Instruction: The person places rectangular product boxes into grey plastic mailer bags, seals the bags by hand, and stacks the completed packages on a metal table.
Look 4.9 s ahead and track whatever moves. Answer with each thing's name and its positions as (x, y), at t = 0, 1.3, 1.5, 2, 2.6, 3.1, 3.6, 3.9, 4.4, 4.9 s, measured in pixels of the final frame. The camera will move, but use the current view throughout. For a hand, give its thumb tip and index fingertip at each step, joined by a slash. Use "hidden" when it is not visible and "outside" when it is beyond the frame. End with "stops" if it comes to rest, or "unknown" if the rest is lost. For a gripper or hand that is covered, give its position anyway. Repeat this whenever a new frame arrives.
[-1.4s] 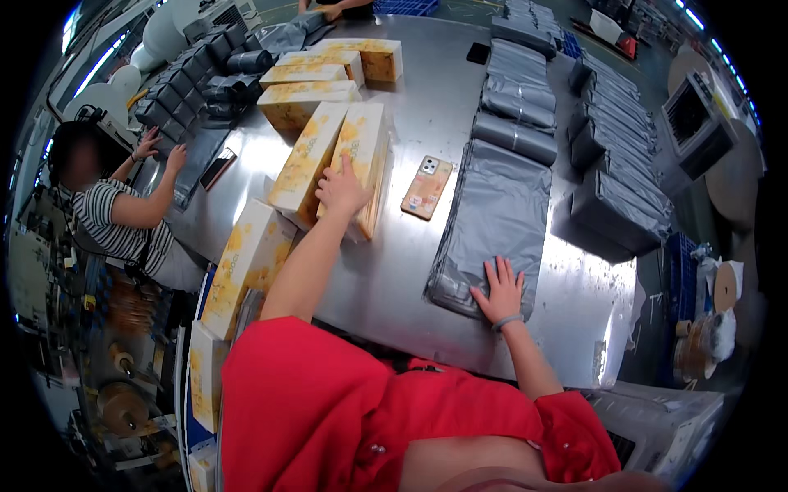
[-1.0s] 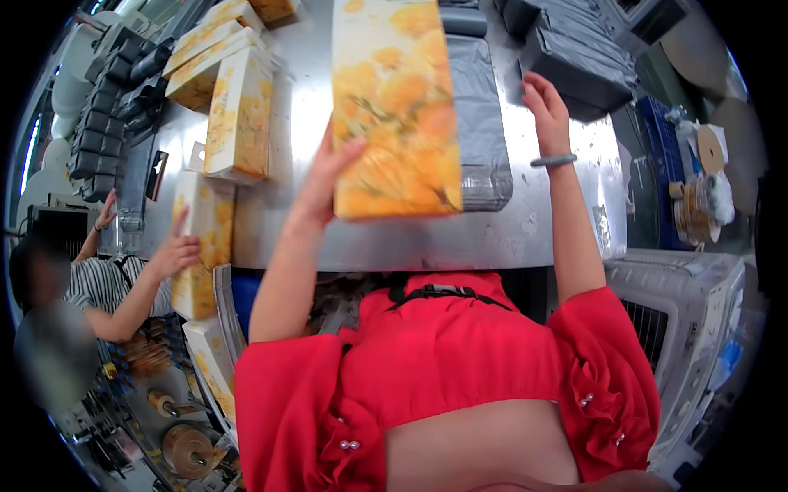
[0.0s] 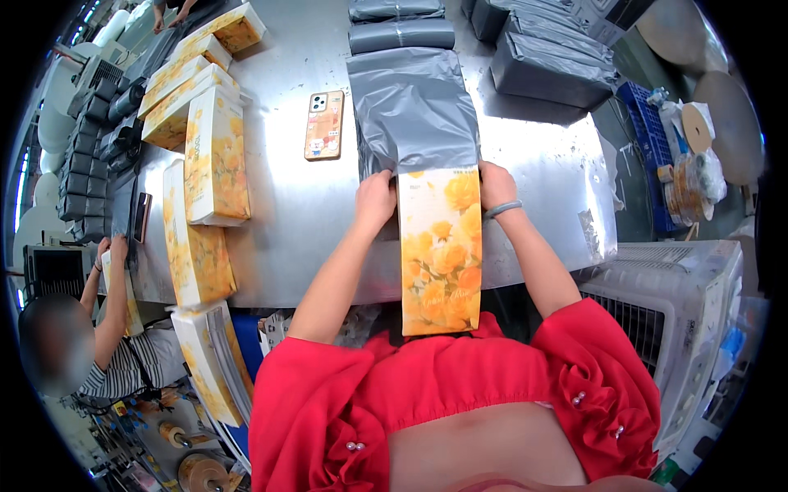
yellow floral box: (217, 154) (217, 154) (217, 154) (217, 154) (217, 154) (217, 154) (224, 151) (279, 136) (447, 262) (439, 262)
grey mailer bag: (412, 111) (424, 129) (431, 135) (425, 124) (423, 118) (477, 103) (560, 102) (567, 106) stops
grey mailer bag: hidden hidden hidden hidden hidden (406, 129) (406, 129) (406, 129) (412, 117) (433, 121)
left hand: (390, 189)/(388, 185) (488, 242)/(488, 234) (392, 302)/(390, 297) (395, 240)/(400, 233) (392, 174)/(386, 182) (459, 171)/(457, 139) (239, 165)/(203, 149) (250, 153)/(250, 143) (394, 202)/(394, 191) (393, 193)/(388, 189)
right hand: (472, 177)/(478, 177) (493, 236)/(480, 231) (499, 239)/(488, 227) (496, 222)/(481, 217) (473, 161)/(478, 181) (519, 150)/(498, 140) (564, 114)/(574, 84) (485, 130)/(482, 112) (484, 172)/(476, 170) (477, 184)/(479, 181)

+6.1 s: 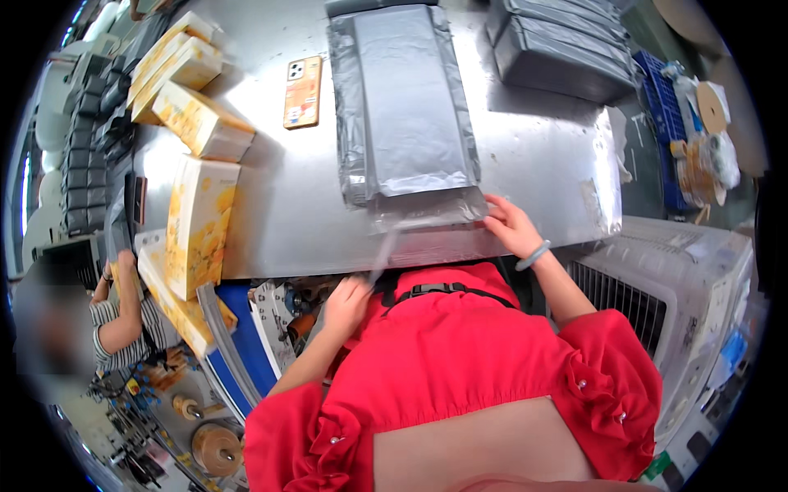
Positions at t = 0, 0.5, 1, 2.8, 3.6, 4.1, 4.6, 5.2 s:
yellow floral box: (201, 224) (201, 224) (201, 224) (424, 241) hidden hidden hidden hidden
grey mailer bag: (406, 105) (401, 86) (410, 63) (579, 93) stops
grey mailer bag: hidden hidden hidden (395, 91) (398, 97) (400, 101) (392, 96) (389, 72)
left hand: (370, 299)/(371, 291) (363, 194)/(362, 192) (374, 112)/(362, 101) (371, 171)/(366, 169) (391, 230)/(374, 239) (442, 236)/(443, 232) (362, 225)/(379, 212) (361, 135)/(354, 135)
right hand: (489, 217)/(482, 198) (486, 170)/(478, 167) (466, 88)/(463, 90) (469, 159)/(470, 154) (470, 206)/(471, 209) (480, 205)/(471, 195) (477, 188)/(454, 185) (443, 110)/(456, 121)

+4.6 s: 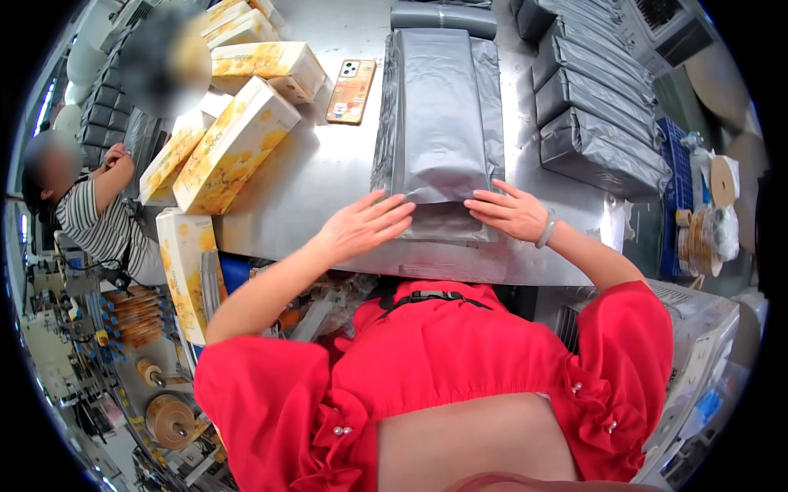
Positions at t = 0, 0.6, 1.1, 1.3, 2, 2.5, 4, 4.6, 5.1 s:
yellow floral box: (236, 145) (236, 145) (236, 145) (236, 145) (427, 203) (453, 231) hidden hidden hidden
grey mailer bag: (440, 117) (439, 102) (499, 116) (597, 193) (603, 184) stops
grey mailer bag: hidden hidden (405, 73) (405, 73) (405, 73) (404, 79) (445, 116) (451, 109) (449, 87)
left hand: (385, 229)/(404, 219) (401, 145)/(393, 143) (487, 209)/(465, 164) (405, 186)/(408, 150) (395, 200)/(397, 173) (421, 129)/(418, 129) (501, 226)/(502, 220) (394, 218)/(406, 211) (399, 148)/(397, 143)
right hand: (496, 218)/(477, 211) (480, 141)/(488, 154) (539, 173)/(539, 137) (636, 232)/(645, 183) (504, 111)/(495, 96) (501, 155)/(500, 151) (503, 225)/(494, 220) (500, 217)/(485, 209) (481, 143)/(486, 156)

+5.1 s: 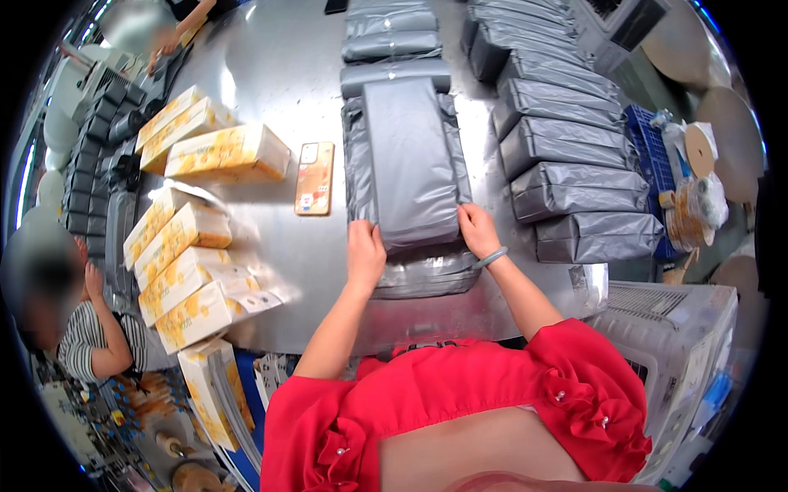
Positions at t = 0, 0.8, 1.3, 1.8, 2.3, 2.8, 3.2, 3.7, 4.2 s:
yellow floral box: (209, 314) (209, 314) (195, 327) (209, 228) (327, 250) (433, 318) (428, 307) hidden hidden
yellow floral box: (185, 280) (185, 280) (185, 280) (188, 238) (191, 209) stops
grey mailer bag: (412, 160) (594, 290) (596, 280) stops
grey mailer bag: hidden (407, 192) (407, 192) (407, 192) (407, 192) (406, 160) (410, 169) (409, 203) (412, 198)
left hand: (373, 228)/(370, 224) (470, 297)/(469, 264) (226, 323)/(202, 284) (237, 225)/(215, 188) (307, 266)/(288, 207) (386, 228)/(386, 223) (379, 243)/(375, 230) (382, 314)/(366, 321) (441, 338)/(444, 328)
right hand: (453, 206)/(460, 216) (624, 310)/(631, 272) (591, 254)/(599, 223) (452, 302)/(448, 275) (495, 210)/(492, 196) (466, 238)/(465, 227) (464, 230)/(468, 228) (471, 300)/(475, 304) (478, 310)/(467, 301)

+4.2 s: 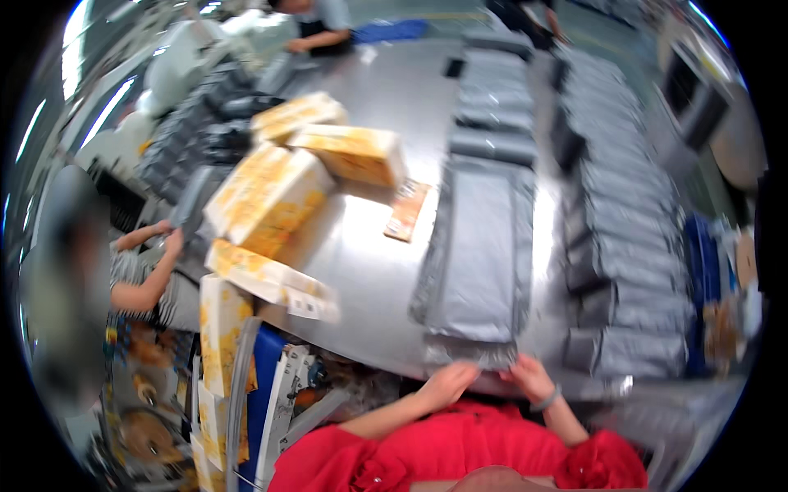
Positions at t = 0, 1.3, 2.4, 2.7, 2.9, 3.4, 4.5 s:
yellow floral box: (265, 277) (265, 277) (265, 277) (265, 277) (265, 277) (265, 277) (284, 223)
yellow floral box: (351, 154) (351, 154) (351, 154) (351, 154) (351, 154) (338, 140) (366, 69)
yellow floral box: (224, 332) (224, 332) (224, 332) (224, 332) (224, 332) (231, 282) (239, 166)
grey mailer bag: (480, 252) (486, 233) (598, 89) (613, 126) stops
left hand: (470, 381)/(476, 372) (435, 260)/(432, 273) (564, 92)/(583, 53) (554, 132)/(546, 97) (390, 196)/(383, 165) (218, 280)/(231, 286) (290, 225)/(280, 197)
right hand: (511, 365)/(503, 355) (538, 263)/(532, 281) (490, 275)/(507, 246) (460, 305)/(471, 271) (469, 302)/(481, 269) (406, 174)/(417, 140) (480, 207)/(482, 197)

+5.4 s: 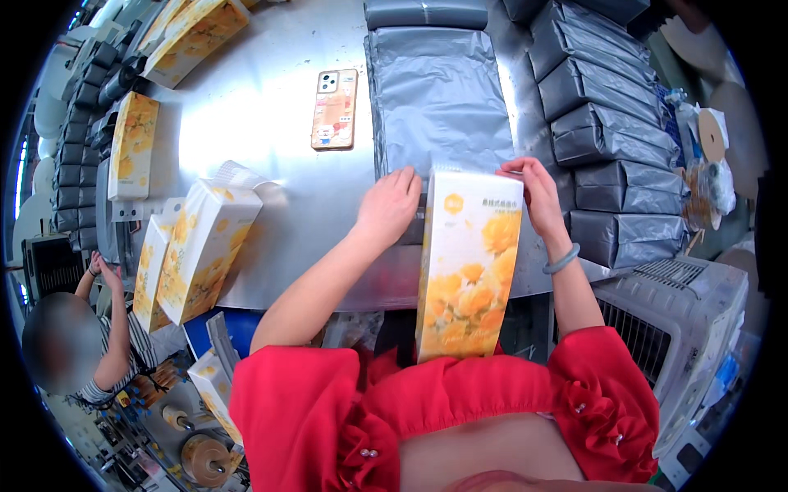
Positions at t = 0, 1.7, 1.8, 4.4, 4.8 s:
yellow floral box: (215, 394) (215, 394) (215, 394) (215, 394) (157, 284)
grey mailer bag: (441, 105) (448, 150) (448, 150) (611, 145) (625, 128)
left hand: (411, 193)/(417, 179) (361, 357)/(364, 349) (352, 359)/(356, 349) (389, 228)/(377, 207) (213, 294)/(171, 268)
right hand: (521, 168)/(510, 164) (524, 265)/(516, 242) (530, 263)/(520, 240) (625, 178)/(639, 170) (512, 141)/(511, 127)

